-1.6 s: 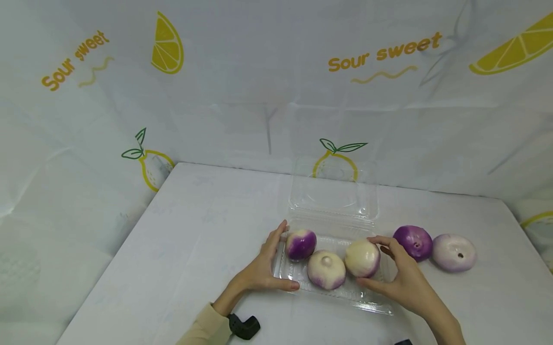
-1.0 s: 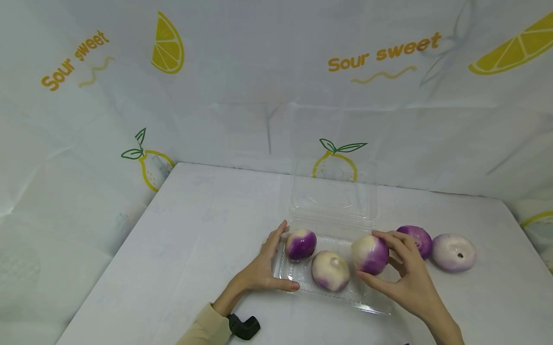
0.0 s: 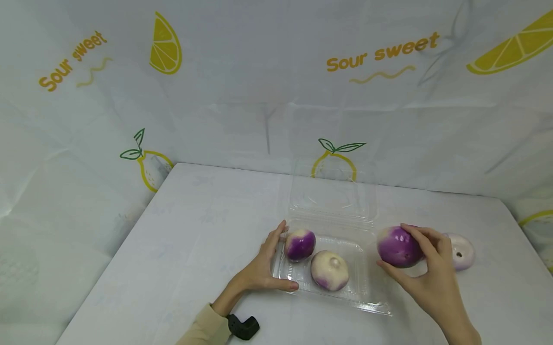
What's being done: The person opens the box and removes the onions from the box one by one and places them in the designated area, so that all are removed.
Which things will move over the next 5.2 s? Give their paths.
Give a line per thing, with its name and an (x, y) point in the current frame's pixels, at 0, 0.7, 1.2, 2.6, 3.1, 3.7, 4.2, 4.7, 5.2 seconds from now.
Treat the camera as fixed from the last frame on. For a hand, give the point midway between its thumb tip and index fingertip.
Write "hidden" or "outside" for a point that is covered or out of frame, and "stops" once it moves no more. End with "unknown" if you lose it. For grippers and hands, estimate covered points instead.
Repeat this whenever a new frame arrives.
large purple and cream onion: (400, 246) (441, 247) (493, 250) (498, 267) (495, 265) (489, 262) stops
round purple onion: (411, 242) (411, 242) (411, 242) (411, 242) (409, 242) (403, 239) stops
pale lilac onion: (457, 252) (457, 252) (457, 252) (457, 252) (450, 251) (446, 248) (447, 234) stops
right hand: (399, 250) (442, 247) (495, 244) (508, 262) (505, 261) (501, 255) (489, 246) (457, 242) (416, 243)

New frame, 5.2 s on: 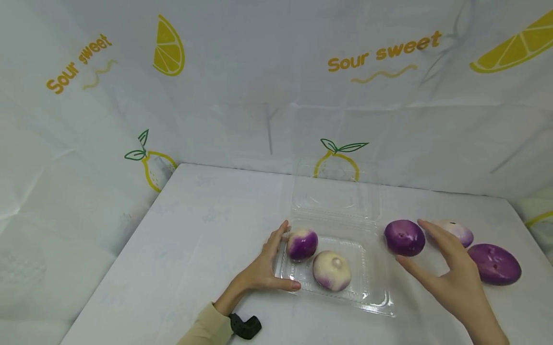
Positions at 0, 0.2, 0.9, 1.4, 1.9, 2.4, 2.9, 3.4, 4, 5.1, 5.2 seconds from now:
cream onion with purple patches: (332, 271) (332, 271) (332, 271) (331, 270) (333, 269) (333, 268) (341, 263) (362, 261) (404, 265) (433, 275) (433, 275)
right hand: (418, 243) (400, 246) (344, 259) (329, 269) (330, 269) (331, 266) (339, 262) (361, 261) (403, 264) (433, 272) (434, 271)

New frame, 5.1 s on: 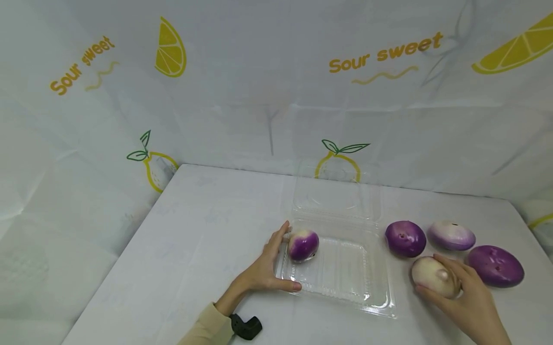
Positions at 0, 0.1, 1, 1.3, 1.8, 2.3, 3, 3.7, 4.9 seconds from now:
small purple onion with white top: (303, 245) (303, 245) (303, 245) (303, 245) (303, 245) (303, 245) (303, 245) (304, 251) (362, 250)
right hand: (435, 273) (435, 273) (438, 264) (425, 255) (377, 247) (335, 243) (313, 244) (304, 249) (359, 248)

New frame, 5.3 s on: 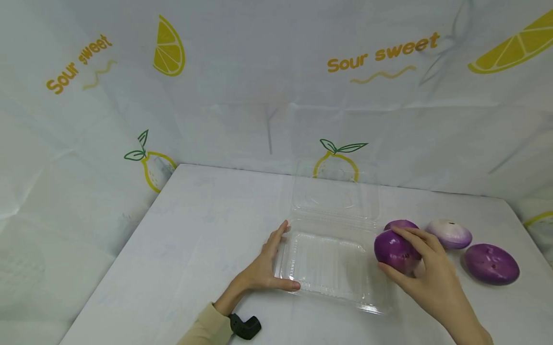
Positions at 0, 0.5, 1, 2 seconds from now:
small purple onion with white top: (397, 251) (447, 261) (486, 273) (485, 287)
right hand: (393, 250) (444, 255) (486, 265) (483, 282)

